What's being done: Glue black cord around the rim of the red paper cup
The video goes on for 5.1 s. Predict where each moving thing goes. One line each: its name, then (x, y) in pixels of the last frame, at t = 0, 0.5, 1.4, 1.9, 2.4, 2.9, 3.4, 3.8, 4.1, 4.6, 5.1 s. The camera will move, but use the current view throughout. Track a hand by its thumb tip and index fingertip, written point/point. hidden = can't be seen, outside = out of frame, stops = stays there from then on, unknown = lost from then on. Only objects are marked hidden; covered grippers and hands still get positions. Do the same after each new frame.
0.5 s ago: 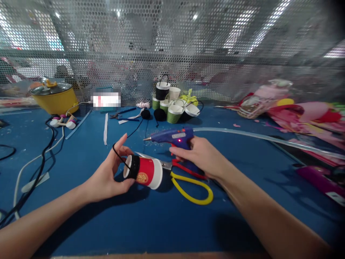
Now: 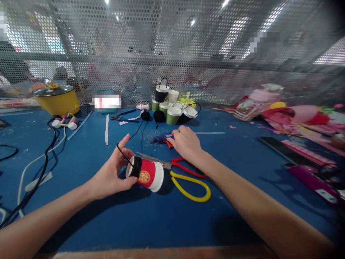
red paper cup: (145, 173) (146, 176) (152, 184) (154, 184) (148, 184) (150, 184) (143, 183) (147, 184) (149, 181) (149, 181) (145, 173)
black cord: (120, 150) (131, 143) (147, 148) (148, 148) (145, 152) (145, 151) (141, 152) (140, 153) (135, 151) (139, 150) (136, 147)
left hand: (136, 176)/(128, 135) (138, 178)/(130, 135) (138, 190)/(136, 140) (139, 191)/(139, 146) (143, 182)/(143, 152) (142, 184)/(143, 149) (141, 181)/(141, 151) (140, 183)/(141, 150) (139, 182)/(129, 138) (141, 183)/(147, 162) (137, 175)/(142, 155)
right hand: (166, 138)/(168, 141) (132, 151)/(136, 156) (144, 156)/(151, 161) (147, 158)/(153, 164) (144, 166)/(147, 169) (145, 163)/(150, 168) (140, 168)/(140, 170) (140, 163)/(143, 167) (130, 146)/(134, 149) (172, 134)/(174, 135) (176, 146)/(173, 141)

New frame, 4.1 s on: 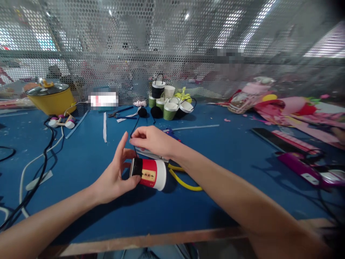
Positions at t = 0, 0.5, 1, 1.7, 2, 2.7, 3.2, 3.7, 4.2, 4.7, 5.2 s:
red paper cup: (149, 173) (148, 173) (145, 166) (140, 161) (140, 161) (141, 161) (141, 161) (143, 165) (144, 166) (143, 165) (141, 160)
blue hot glue gun: (169, 133) (169, 133) (168, 130) (172, 153) (172, 153) (173, 156) (174, 157) (172, 150) (171, 149) (174, 151) hidden
left hand: (139, 174)/(127, 133) (141, 176)/(146, 156) (137, 169)/(141, 149) (134, 163)/(136, 145) (134, 163)/(136, 145) (134, 166)/(138, 145) (133, 167)/(139, 144) (132, 171)/(142, 145) (132, 173)/(143, 147) (131, 172)/(142, 146) (133, 168)/(139, 144)
right hand: (129, 142)/(133, 144) (169, 129)/(171, 130) (173, 140)/(170, 135) (174, 161)/(169, 168) unknown

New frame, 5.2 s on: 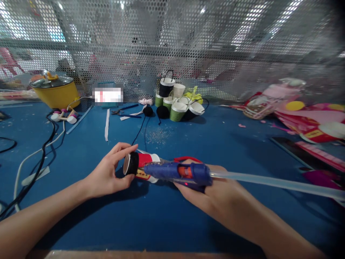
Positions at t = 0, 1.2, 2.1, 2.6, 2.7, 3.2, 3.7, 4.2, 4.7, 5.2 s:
red paper cup: (141, 165) (142, 168) (142, 173) (145, 173) (146, 174) (148, 180) (150, 178) (149, 180) (147, 180) (148, 183)
blue hot glue gun: hidden (178, 146) (170, 141) stops
black cord: (134, 142) (134, 142) (133, 136) (146, 143) (146, 143) (144, 142) (147, 146) (144, 147) (143, 148) (142, 145)
left hand: (132, 173)/(141, 147) (130, 174)/(142, 145) (131, 176)/(138, 140) (134, 177)/(139, 142) (134, 178)/(140, 144) (133, 186)/(143, 150) (139, 187)/(143, 154) (142, 181)/(142, 164) (141, 181)/(141, 163) (140, 183)/(141, 165)

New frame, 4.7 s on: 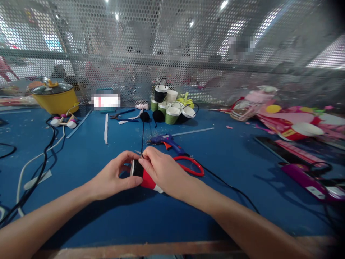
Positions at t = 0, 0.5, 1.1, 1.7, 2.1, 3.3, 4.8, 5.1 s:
red paper cup: (147, 177) (148, 180) (151, 185) (144, 170) (141, 164) (140, 163) (142, 166) (142, 166)
blue hot glue gun: (165, 141) (165, 141) (166, 140) (168, 139) (176, 155) (175, 169) (175, 162) (172, 160)
black cord: (142, 148) (141, 146) (128, 153) (124, 147) (121, 145) (121, 145) (123, 147) (123, 148)
left hand: (142, 178)/(141, 162) (141, 180)/(141, 165) (142, 185)/(136, 139) (136, 174)/(130, 135) (134, 169)/(127, 131) (134, 169)/(128, 132) (134, 173)/(133, 135) (134, 173)/(133, 136)
right hand: (142, 159)/(145, 164) (138, 152)/(142, 157) (173, 144)/(175, 143) (169, 148)/(170, 150) (169, 165)/(169, 170) (174, 171)/(171, 178) (171, 166)/(176, 171) (171, 164)/(175, 169)

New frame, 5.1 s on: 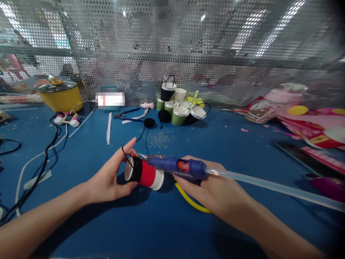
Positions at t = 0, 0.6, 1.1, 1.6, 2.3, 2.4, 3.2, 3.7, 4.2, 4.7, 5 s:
red paper cup: (144, 173) (142, 169) (142, 168) (144, 172) (141, 168) (140, 168) (147, 181) (152, 191) (150, 186) stops
blue hot glue gun: (178, 167) (181, 177) (181, 179) (180, 168) (176, 136) (172, 138) (173, 141) (174, 145) stops
black cord: (124, 151) (123, 147) (122, 146) (123, 150) (118, 145) (117, 145) (139, 140) (149, 144) (149, 145) (147, 147) (145, 148)
left hand: (135, 180)/(136, 139) (136, 175)/(130, 134) (136, 174)/(129, 133) (135, 178)/(134, 137) (133, 172)/(124, 129) (133, 171)/(122, 128) (137, 183)/(129, 133) (136, 195)/(134, 143) (140, 181)/(138, 143) (142, 185)/(141, 144) (142, 186)/(141, 146)
right hand: (177, 172)/(182, 179) (179, 180)/(179, 187) (177, 183)/(176, 188) (177, 172)/(180, 179) (173, 141)/(178, 149) (173, 140)/(178, 149) (141, 150)/(150, 156) (143, 157)/(149, 164) stops

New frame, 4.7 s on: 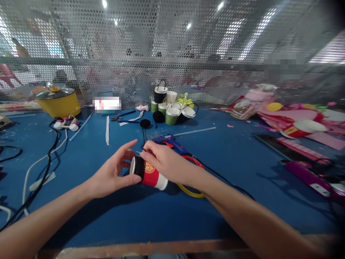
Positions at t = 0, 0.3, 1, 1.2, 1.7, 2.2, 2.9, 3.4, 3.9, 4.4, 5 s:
red paper cup: (149, 173) (148, 175) (151, 183) (154, 201) (148, 174) (145, 167) (142, 163) (142, 163) (142, 163) (143, 165) (144, 166)
blue hot glue gun: (168, 140) (168, 140) (168, 140) (167, 140) (166, 141) (170, 137) (174, 164) (176, 169) (176, 164) (175, 159) (173, 155)
black cord: (144, 143) (142, 145) (133, 149) (127, 155) (120, 148) (120, 147) (120, 144) (121, 144) (121, 145) (121, 147) (123, 148)
left hand: (141, 175)/(138, 141) (141, 176)/(138, 143) (143, 183)/(145, 158) (143, 197)/(153, 165) (137, 172)/(124, 131) (136, 171)/(124, 131) (136, 167)/(123, 131) (136, 167)/(124, 131) (135, 169)/(125, 130) (135, 172)/(127, 131) (135, 174)/(129, 133)
right hand: (141, 152)/(146, 157) (140, 154)/(146, 159) (123, 140)/(131, 143) (116, 143)/(123, 144) (175, 149)/(174, 148) (170, 148)/(171, 148) (174, 167)/(171, 174) (172, 170)/(170, 176) (173, 168)/(171, 174) (173, 165)/(170, 169) (171, 161)/(171, 165)

